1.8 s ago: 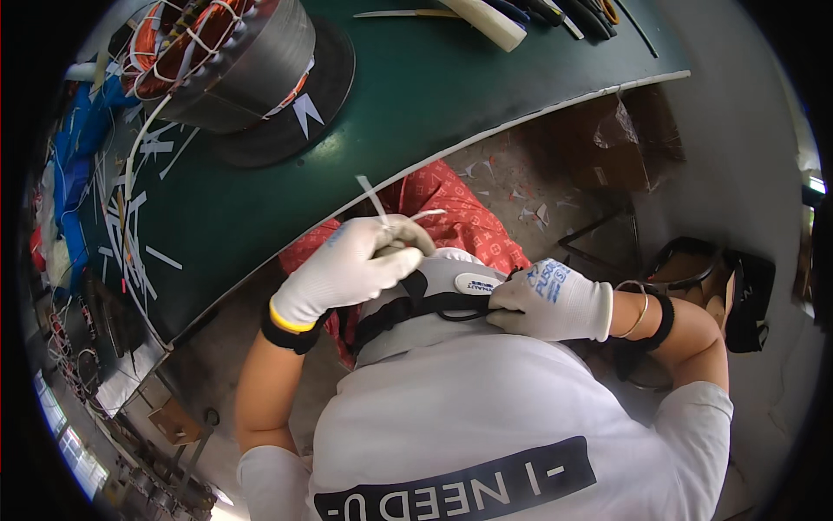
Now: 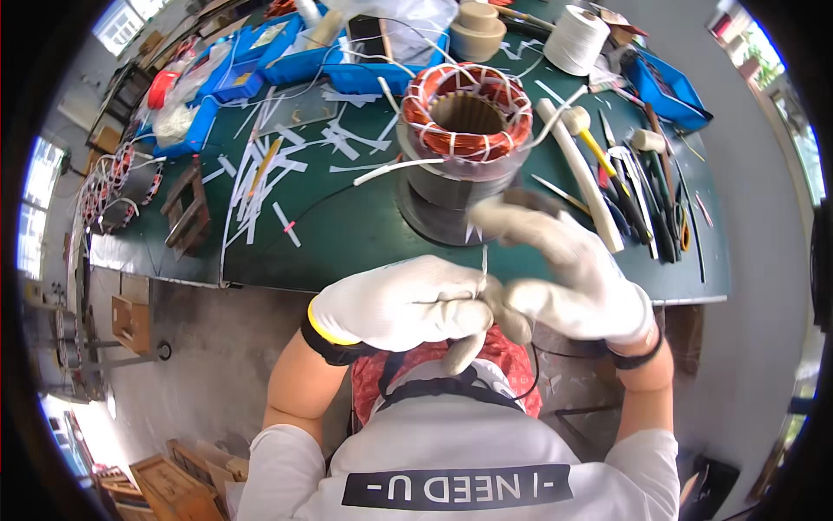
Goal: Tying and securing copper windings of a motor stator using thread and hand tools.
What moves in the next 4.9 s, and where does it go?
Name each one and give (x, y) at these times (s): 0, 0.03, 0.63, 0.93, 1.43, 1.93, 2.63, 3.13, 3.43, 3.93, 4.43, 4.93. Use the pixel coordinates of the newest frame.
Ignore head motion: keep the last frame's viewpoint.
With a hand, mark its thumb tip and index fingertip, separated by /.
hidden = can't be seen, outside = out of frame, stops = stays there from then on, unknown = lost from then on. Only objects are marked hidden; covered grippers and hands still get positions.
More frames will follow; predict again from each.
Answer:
white binding thread: (484, 271) (486, 272) (513, 252) (552, 292) (535, 289) (491, 277) (470, 272) (464, 284) (457, 321) (489, 342) (530, 344) (476, 257)
scissors with orange and green handles: (682, 224) (682, 224) (682, 224) (682, 224) (682, 224) (685, 206) (507, 347) (504, 335) (502, 353) (588, 316) (594, 328) (700, 272)
left hand: (486, 310)/(505, 324) (494, 311)/(507, 332) (510, 261)/(501, 297) (539, 289)/(548, 291) (507, 283)/(522, 274) (475, 283)/(491, 271) (469, 265)/(472, 250) (472, 291)/(464, 273) (471, 334)/(459, 321) (495, 333)/(495, 321) (533, 337)/(533, 332) (467, 258)/(490, 280)
right hand: (517, 301)/(507, 264) (498, 287)/(484, 257) (520, 236)/(526, 227) (569, 297)/(574, 284) (588, 287)/(558, 280) (673, 214)/(678, 217) (511, 388)/(499, 380) (508, 367)/(492, 379) (525, 385)/(491, 400) (576, 371)/(556, 366) (559, 348)/(562, 346) (687, 285)/(702, 295)

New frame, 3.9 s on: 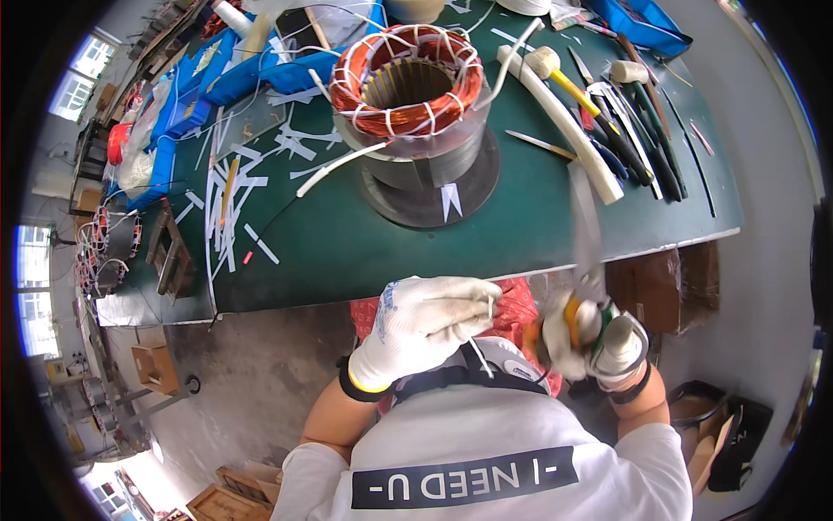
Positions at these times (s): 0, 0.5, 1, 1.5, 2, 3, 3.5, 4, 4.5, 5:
white binding thread: (482, 332) (531, 320) (450, 238) (460, 252) (471, 256) (446, 304) (448, 319) (443, 335) (447, 342) (491, 316)
scissors with orange and green handles: (588, 287) (599, 291) (705, 201) (680, 167) stops
left hand: (487, 321)/(484, 307) (532, 313)/(532, 306) (439, 242)/(472, 260) (482, 278)/(491, 285) (475, 279)/(478, 282) (437, 289)/(453, 272) (460, 301)/(459, 283) (474, 321)/(469, 292) (474, 331)/(472, 311) (348, 379)/(354, 374)
right hand: (583, 353)/(561, 347) (565, 318)/(568, 315) (694, 216)/(711, 225) (508, 259)/(500, 224) (473, 263)/(467, 234) (463, 278)/(446, 263) (471, 283)/(470, 277) (482, 288)/(479, 287) (479, 315)/(460, 301) (638, 259)/(631, 255)

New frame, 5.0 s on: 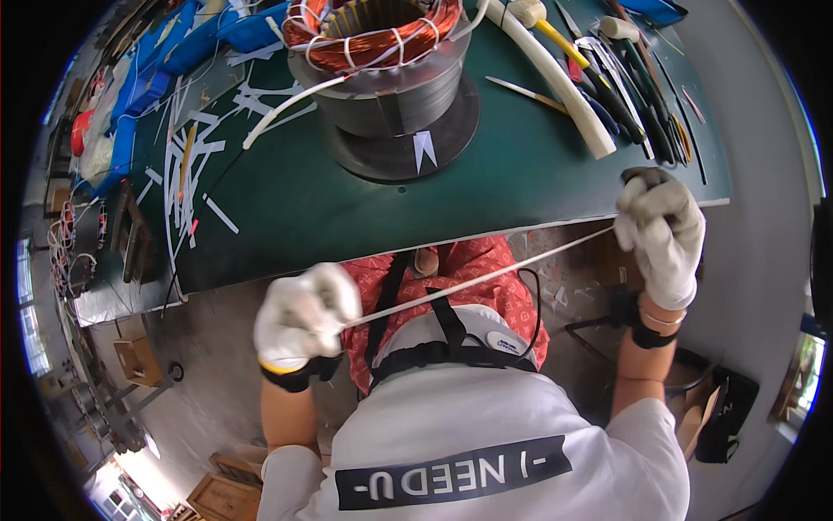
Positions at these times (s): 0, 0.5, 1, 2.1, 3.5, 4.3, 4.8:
white binding thread: (482, 279) (440, 303) (371, 338) (383, 378) (420, 379) (438, 272) (384, 228)
left hand: (317, 355)/(323, 349) (141, 361)/(137, 349) (135, 401)/(139, 402) (320, 294)/(363, 303) (425, 357)/(404, 307) (386, 294)/(398, 272) (321, 262)/(373, 284)
right hand: (649, 220)/(638, 215) (669, 215)/(672, 208) (626, 243)/(627, 235) (363, 334)/(322, 336) (530, 367)/(553, 162) (497, 290)/(510, 208) (463, 172)/(466, 166)

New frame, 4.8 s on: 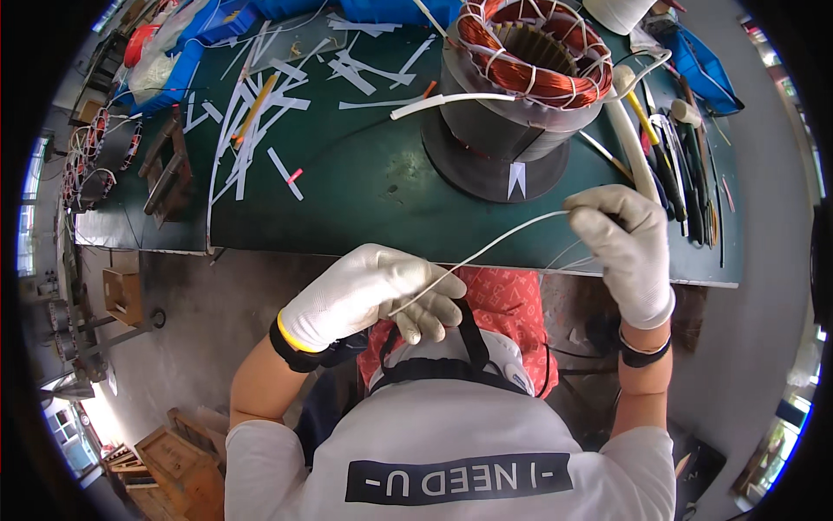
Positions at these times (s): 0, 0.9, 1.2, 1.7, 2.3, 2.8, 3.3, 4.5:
white binding thread: (488, 246) (549, 273) (518, 266) (516, 275) (515, 288) (523, 275) (502, 256) hidden
red lighter: (647, 143) (647, 143) (647, 143) (647, 143) (647, 143) (647, 143) (647, 143) (644, 238)
left hand: (422, 261)/(450, 294) (517, 269)/(514, 295) (520, 262)/(519, 276) (510, 294)/(497, 280) (503, 295)/(469, 281) (487, 264)/(481, 250) (480, 260)/(476, 255) (405, 277)/(401, 274)
right hand: (571, 218)/(568, 213) (582, 258)/(577, 250) (517, 300)/(504, 279) (538, 283)/(535, 265) (534, 306)/(541, 290) (560, 299)/(564, 278) (657, 153)/(663, 147) (618, 263)/(602, 232)

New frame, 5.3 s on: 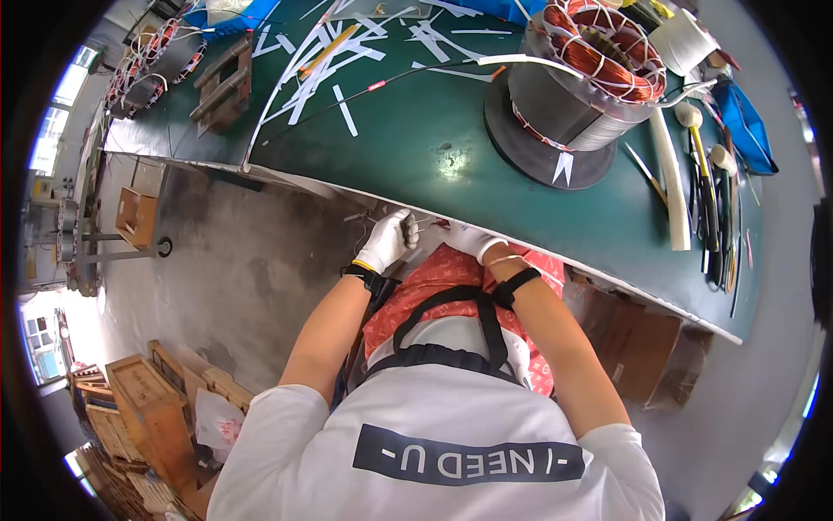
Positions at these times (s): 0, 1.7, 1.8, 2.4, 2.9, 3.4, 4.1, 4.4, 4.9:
motor stator with copper windings: (586, 81) (586, 81) (586, 81) (586, 81) (586, 81) (586, 81) (566, 70) (559, 69) (564, 76)
white binding thread: (427, 224) (433, 224) (433, 224) (434, 222) (736, 247) (770, 256) (805, 268) (767, 340) (744, 386)
red lighter: (442, 225) (445, 228) (446, 228) (446, 226) (683, 187) (694, 157) (698, 168) stops
left hand: (406, 209)/(408, 222) (411, 212)/(410, 224) (411, 212)/(410, 224) (414, 210)/(412, 222) (370, 208)/(370, 207) (408, 256)/(420, 230) (569, 85)/(581, 49) (593, 93)/(594, 64) (588, 172)/(616, 100)
right hand: (434, 226)/(439, 215) (436, 230)/(442, 218) (436, 229)/(442, 218) (439, 227)/(441, 217) (672, 206)/(673, 196) (700, 163)/(702, 155) unknown

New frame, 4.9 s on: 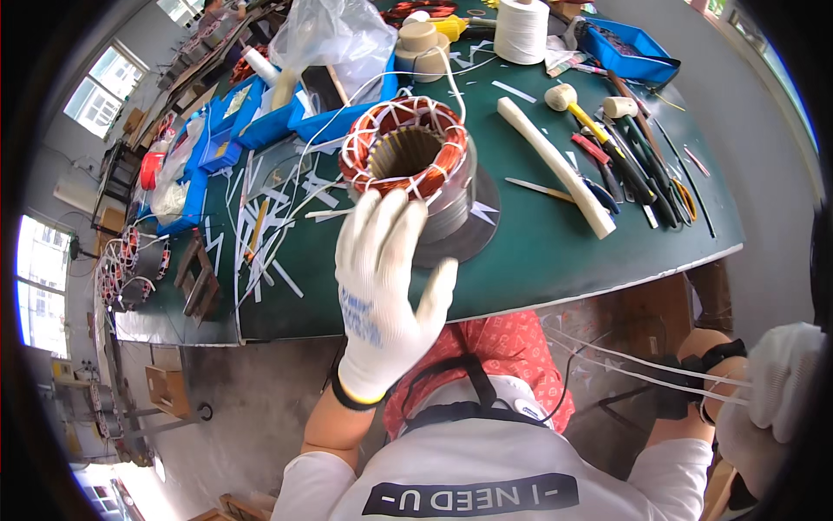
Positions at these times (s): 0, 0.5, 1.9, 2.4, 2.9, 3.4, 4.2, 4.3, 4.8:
round black turntable base: (449, 240) (442, 249) (442, 249) (433, 253) (426, 268) (426, 268) (433, 263) (421, 259) (432, 262)
white binding thread: (664, 373) (504, 449) (234, 334) stops
left hand: (441, 265)/(418, 208) (328, 287)/(330, 256) (362, 276)/(329, 238) (271, 268)/(285, 251) (312, 358)/(332, 355) (345, 378)/(366, 379) (416, 264)/(432, 267) (418, 263)/(432, 267) (374, 259)/(397, 270)

